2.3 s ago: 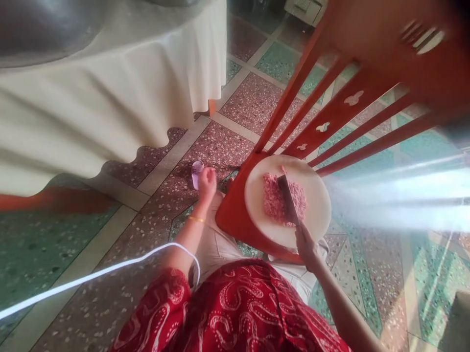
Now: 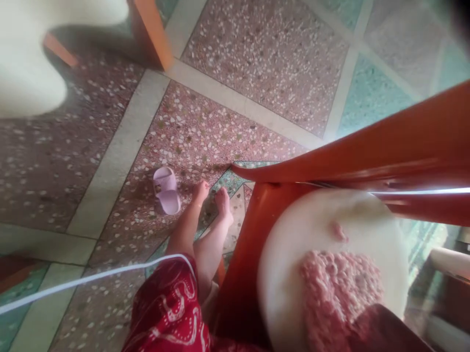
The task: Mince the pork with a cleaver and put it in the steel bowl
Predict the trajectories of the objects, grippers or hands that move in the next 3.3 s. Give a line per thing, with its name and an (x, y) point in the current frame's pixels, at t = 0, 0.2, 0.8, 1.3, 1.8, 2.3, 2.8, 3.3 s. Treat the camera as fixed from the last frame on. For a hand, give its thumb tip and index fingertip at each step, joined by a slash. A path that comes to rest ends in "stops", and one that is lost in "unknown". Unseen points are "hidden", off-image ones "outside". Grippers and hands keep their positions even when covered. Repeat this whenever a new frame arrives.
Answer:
steel cleaver: hidden hidden hidden (399, 339) outside outside outside outside

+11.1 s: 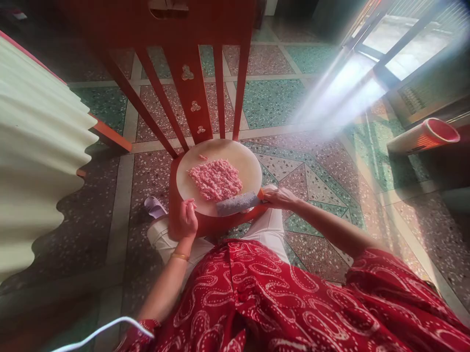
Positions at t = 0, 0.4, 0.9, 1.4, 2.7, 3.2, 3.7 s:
steel cleaver: (239, 203) (224, 187) (216, 153) (213, 154) (224, 144) (223, 140) (219, 172)
left hand: (188, 204)/(192, 201) (189, 207)/(192, 204) (188, 193)/(192, 191) (188, 188)/(192, 185) stops
right hand: (262, 203)/(264, 199) (246, 180)/(250, 177) (242, 171)/(241, 173) (233, 183)/(228, 170) (245, 179)/(240, 167) (240, 182)/(234, 172) (232, 181)/(226, 175)

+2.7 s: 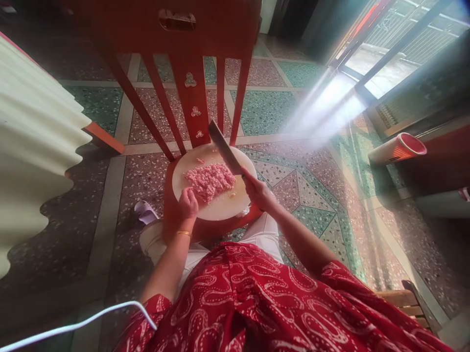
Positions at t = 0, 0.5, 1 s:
steel cleaver: (225, 150) (224, 146) (219, 176)
right hand: (244, 183)/(240, 172) (239, 186)/(234, 177) (231, 185)/(226, 180)

